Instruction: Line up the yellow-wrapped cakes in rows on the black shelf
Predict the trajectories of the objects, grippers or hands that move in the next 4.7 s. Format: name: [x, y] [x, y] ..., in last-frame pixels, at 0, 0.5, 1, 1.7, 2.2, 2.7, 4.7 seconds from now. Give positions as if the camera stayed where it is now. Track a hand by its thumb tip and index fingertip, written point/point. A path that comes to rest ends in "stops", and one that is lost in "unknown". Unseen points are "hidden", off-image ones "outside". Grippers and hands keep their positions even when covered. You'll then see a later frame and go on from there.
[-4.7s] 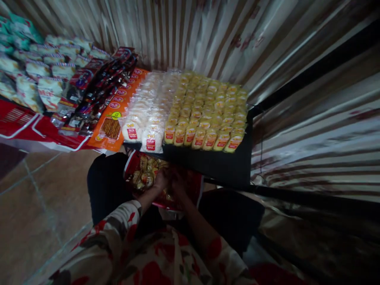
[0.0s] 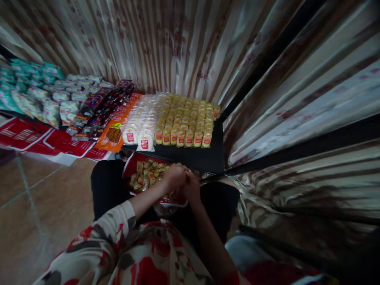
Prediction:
yellow-wrapped cake: hidden hidden hidden [183, 158] [205, 138] [223, 116] [223, 124]
left hand: [184, 172]/[187, 173] [178, 191]/[176, 188] [178, 191]/[179, 186] [184, 165]/[185, 161] [206, 141]/[205, 142] [226, 113]/[229, 107] [222, 118]/[225, 118]
right hand: [183, 177]/[179, 175] [174, 187]/[172, 187] [175, 178]/[178, 178] [189, 153]/[185, 155] [210, 141]/[206, 137] [232, 114]/[231, 111] [232, 117]/[227, 116]

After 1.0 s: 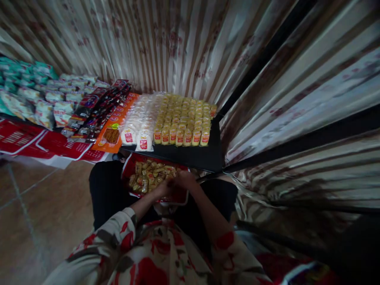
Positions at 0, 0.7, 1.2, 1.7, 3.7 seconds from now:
yellow-wrapped cake: hidden [182, 157] [203, 137] [220, 115] [220, 123]
left hand: [177, 190]/[179, 185] [184, 164]/[185, 160] [205, 139]/[204, 141] [223, 112]/[226, 106] [220, 117]/[223, 117]
right hand: [175, 177]/[178, 177] [189, 152]/[184, 154] [209, 140]/[205, 136] [229, 113]/[228, 111] [230, 116]/[224, 115]

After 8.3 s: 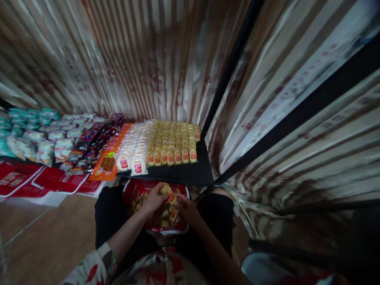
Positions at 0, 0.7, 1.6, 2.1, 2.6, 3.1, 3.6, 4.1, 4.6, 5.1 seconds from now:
yellow-wrapped cake: [169, 196] [195, 162] [206, 137] [204, 137] hidden hidden hidden [199, 137] stops
left hand: [168, 194]/[169, 186] [194, 161]/[196, 155] [205, 137]/[207, 136] unknown
right hand: [175, 203]/[172, 196] [199, 168]/[199, 161] [205, 145]/[208, 140] [202, 140]/[203, 138] [203, 137]/[200, 137] [204, 138]/[199, 138] unknown

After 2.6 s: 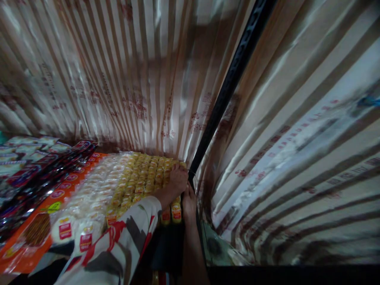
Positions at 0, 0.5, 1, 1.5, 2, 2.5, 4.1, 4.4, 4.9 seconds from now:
yellow-wrapped cake: hidden hidden hidden hidden hidden hidden [176, 215] [187, 196] [190, 184]
left hand: [184, 175]/[185, 174] [187, 176]/[187, 174] [187, 178]/[189, 175] [183, 238]/[190, 235] outside outside [173, 220]/[175, 208] [184, 199]/[188, 190] unknown

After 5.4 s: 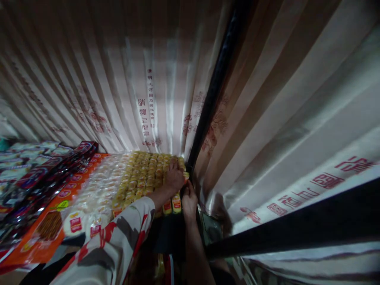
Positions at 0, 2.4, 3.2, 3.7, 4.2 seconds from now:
yellow-wrapped cake: hidden hidden hidden [140, 271] [159, 245]
left hand: [181, 175]/[185, 172] outside outside [135, 271]/[137, 257] [156, 240]/[158, 227]

